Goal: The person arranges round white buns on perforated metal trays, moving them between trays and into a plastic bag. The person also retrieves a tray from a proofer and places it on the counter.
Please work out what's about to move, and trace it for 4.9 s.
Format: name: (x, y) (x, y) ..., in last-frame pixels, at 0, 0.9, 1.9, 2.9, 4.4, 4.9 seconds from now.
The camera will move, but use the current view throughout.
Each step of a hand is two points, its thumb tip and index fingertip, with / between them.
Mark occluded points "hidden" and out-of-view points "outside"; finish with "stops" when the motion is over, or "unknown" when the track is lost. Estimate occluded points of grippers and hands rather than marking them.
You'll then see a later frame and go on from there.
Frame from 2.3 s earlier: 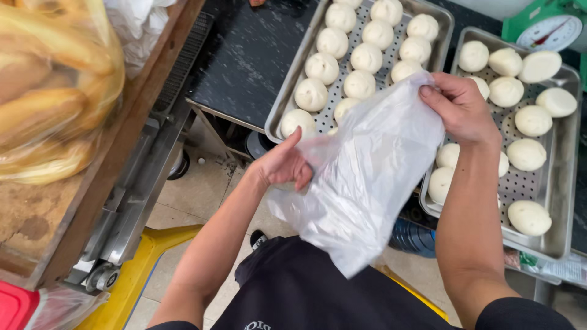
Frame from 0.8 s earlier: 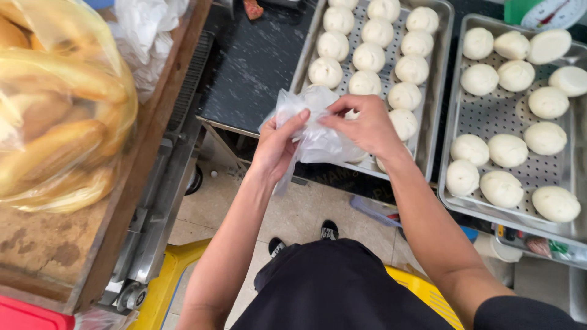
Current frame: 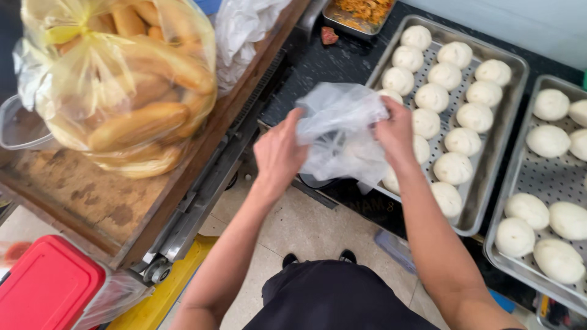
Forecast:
translucent plastic bag: (341, 133) (221, 9) (263, 17) stops
round white bun: (415, 38) (415, 38) (432, 38) (450, 34) (435, 49) (435, 49)
round white bun: (407, 59) (407, 59) (428, 60) (461, 47) (453, 66) (453, 66)
round white bun: (389, 99) (389, 99) (389, 99) (389, 99) (410, 111) (413, 107)
left hand: (309, 140)/(301, 114) (232, 24)/outside (443, 56)/(415, 47) (468, 38)/(459, 49) (440, 83)/(418, 93) (441, 116)/(436, 93)
right hand: (377, 118)/(372, 92) (251, 24)/outside (432, 37)/(449, 17) (473, 4)/(455, 21) (458, 84)/(453, 75) (470, 126)/(470, 122)

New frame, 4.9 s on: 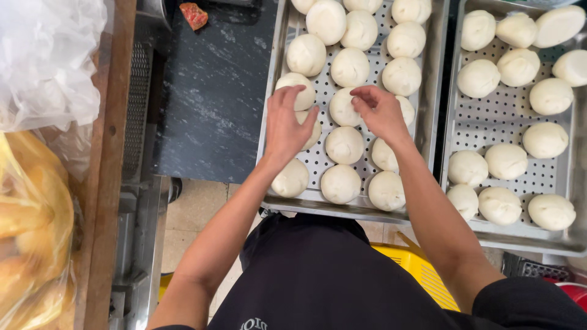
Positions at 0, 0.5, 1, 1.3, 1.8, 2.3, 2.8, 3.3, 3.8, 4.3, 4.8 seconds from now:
round white bun: (294, 91) (299, 77) stops
round white bun: (363, 3) outside outside outside outside stops
round white bun: (359, 29) (357, 16) (365, 12) stops
round white bun: (349, 67) (349, 67) (349, 67) (349, 67) (354, 50) (374, 60) stops
round white bun: (346, 106) (346, 106) (346, 106) (346, 106) (346, 106) (346, 106) (370, 106) (375, 105) (373, 98) stops
round white bun: (344, 145) (344, 145) (344, 145) (344, 145) (344, 145) (344, 145) (344, 145) (353, 142) (344, 126) stops
round white bun: (340, 183) (340, 183) (340, 183) (340, 183) (340, 183) (340, 183) (340, 183) (356, 183) (346, 165) stops
round white bun: (411, 9) (411, 9) (411, 9) (411, 9) (411, 9) (411, 9) (411, 9) (411, 9) (411, 9) outside outside
round white bun: (405, 40) (405, 40) (405, 40) (405, 40) (405, 40) (405, 40) (405, 40) (405, 40) (405, 40) (410, 30) (418, 20)
left hand: (317, 111)/(302, 84) (368, 22)/(343, 22) outside/(360, 10) outside/(367, 15) (385, 36)/(371, 24) (363, 38)/(340, 39) (374, 113)/(351, 104) (380, 145)/(359, 136) (394, 70)/(386, 66) (433, 12)/(405, 9) outside/(427, 15)
right hand: (355, 101)/(354, 93) outside outside outside (373, 5)/outside outside (390, 75)/(385, 64) (402, 101)/(398, 90) (430, 23)/(434, 8) (400, 9)/outside outside

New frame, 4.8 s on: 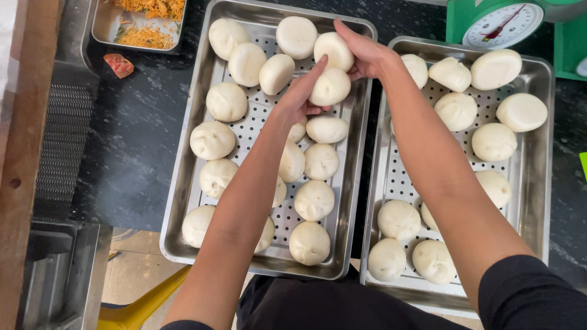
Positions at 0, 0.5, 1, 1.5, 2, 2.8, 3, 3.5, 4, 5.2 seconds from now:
round white bun: (329, 86) (322, 82) (314, 82) stops
round white bun: (320, 161) (320, 161) (308, 149) (313, 158) (282, 147) stops
round white bun: (314, 200) (314, 200) (310, 198) (306, 196) (305, 178) (312, 168) stops
round white bun: (399, 220) (399, 220) (399, 220) (399, 220) (399, 220) (399, 220) (392, 210) (394, 239) (397, 242) hidden
round white bun: (483, 274) (483, 274) (483, 274) (483, 274) (483, 274) (483, 274) (476, 255) (430, 242) (432, 235) (269, 149)
round white bun: (386, 259) (386, 259) (386, 259) (386, 259) (386, 259) (386, 259) (386, 259) (362, 270) hidden hidden
round white bun: (434, 261) (434, 261) (434, 261) (434, 261) (434, 261) (434, 261) (434, 261) (411, 272) (416, 265) hidden
round white bun: (423, 225) (423, 225) (423, 225) (423, 225) (423, 225) (423, 225) (423, 225) (423, 225) (423, 225) (442, 228)
round white bun: (493, 189) (493, 189) (493, 189) (493, 189) (493, 189) (493, 189) (493, 189) (493, 189) (493, 189) (475, 188)
left hand: (324, 59)/(334, 84) (322, 98)/(306, 77) (320, 212)/(303, 196) (300, 241)/(295, 193) (275, 203)/(269, 180) (369, 239)/(373, 216) (392, 240)/(399, 201) (391, 280)/(410, 237) (372, 280)/(416, 247) (435, 249)/(449, 208)
right hand: (337, 21)/(323, 47) (344, 71)/(345, 69) (294, 159)/(310, 150) (313, 157)/(306, 162) (300, 166)/(306, 148) (410, 209)/(422, 193) (461, 261)/(492, 244) (409, 265)/(453, 250) (397, 259)/(456, 244) (456, 196)/(500, 182)

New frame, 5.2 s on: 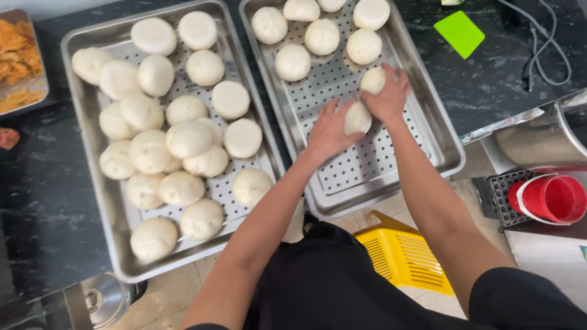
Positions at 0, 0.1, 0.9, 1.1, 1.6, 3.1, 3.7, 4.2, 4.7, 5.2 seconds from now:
round white bun: (357, 118) (359, 117) (299, 25) (264, 17) (140, 75) hidden hidden hidden hidden hidden
round white bun: (372, 82) (373, 80) (371, 2) (321, 2) (158, 34) hidden hidden hidden hidden hidden
round white bun: (293, 62) (293, 62) (282, 33) (279, 24) hidden hidden hidden hidden hidden hidden
round white bun: (364, 46) (364, 46) (357, 31) (305, 35) (186, 77) hidden hidden hidden hidden hidden
round white bun: (269, 25) (269, 25) (269, 25) (269, 25) (269, 25) (303, 2) hidden hidden hidden hidden
round white bun: (301, 9) (301, 9) (301, 9) (301, 9) (301, 9) outside (123, 34) (115, 45) hidden hidden
round white bun: (322, 37) (322, 37) (322, 37) (322, 37) (322, 37) (320, 17) (199, 55) (216, 65) (216, 56) hidden
round white bun: (371, 13) (371, 13) (371, 13) (371, 13) (371, 13) outside (207, 33) (193, 25) (194, 20) (194, 20)
round white bun: outside outside outside outside outside outside outside outside outside (149, 52)
left hand: (360, 136)/(350, 98) (366, 142)/(361, 100) (312, 50)/(294, 2) (284, 34)/outside (161, 68)/(119, 56) outside (152, 33)/(87, 15) (131, 33)/(86, 24) (174, 35)/(147, 20) (109, 101)/(111, 88)
right hand: (360, 93)/(382, 63) (360, 98)/(382, 65) (351, 38)/outside (302, 44)/outside (179, 80)/(168, 48) (314, 26)/outside (201, 51)/(203, 4) (197, 36)/(194, 12) outside (148, 68)/(124, 28)

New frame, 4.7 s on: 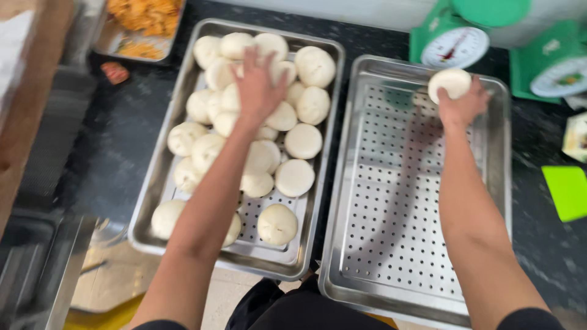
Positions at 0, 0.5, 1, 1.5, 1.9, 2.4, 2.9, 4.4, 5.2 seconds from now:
round white bun: (449, 86) (253, 83) (169, 133) hidden hidden hidden hidden hidden hidden
left hand: (288, 72)/(273, 50) (201, 116)/(209, 103) (35, 225)/(54, 213) outside outside outside outside outside outside
right hand: (439, 91)/(479, 73) (247, 100)/(248, 62) (156, 150)/(146, 131) outside outside outside outside outside outside

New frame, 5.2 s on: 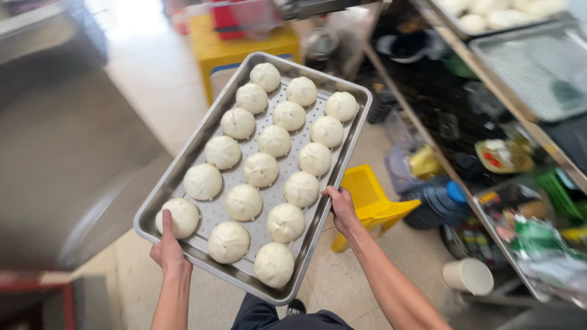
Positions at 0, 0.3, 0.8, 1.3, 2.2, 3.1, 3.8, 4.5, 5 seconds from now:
perforated metal tray of buns: (259, 172) (351, 140) (470, 129) (544, 92) (576, 100) outside stops
round white bun: (265, 77) (265, 77) (265, 77) (265, 77) (265, 77) (265, 77) (265, 77) outside outside
round white bun: (251, 98) (251, 98) (251, 98) (251, 98) (251, 98) (251, 98) (251, 98) outside outside
left hand: (168, 212)/(173, 218) (273, 130)/(271, 138) (419, 91)/(402, 107) (494, 65)/(475, 82) (482, 71)/(476, 87) (534, 59)/(535, 66) outside/(583, 82) outside outside
right hand: (325, 190)/(324, 190) (406, 183)/(400, 182) (520, 176)/(509, 178) (541, 126)/(563, 121) (520, 109)/(526, 105) (579, 98)/outside outside outside outside

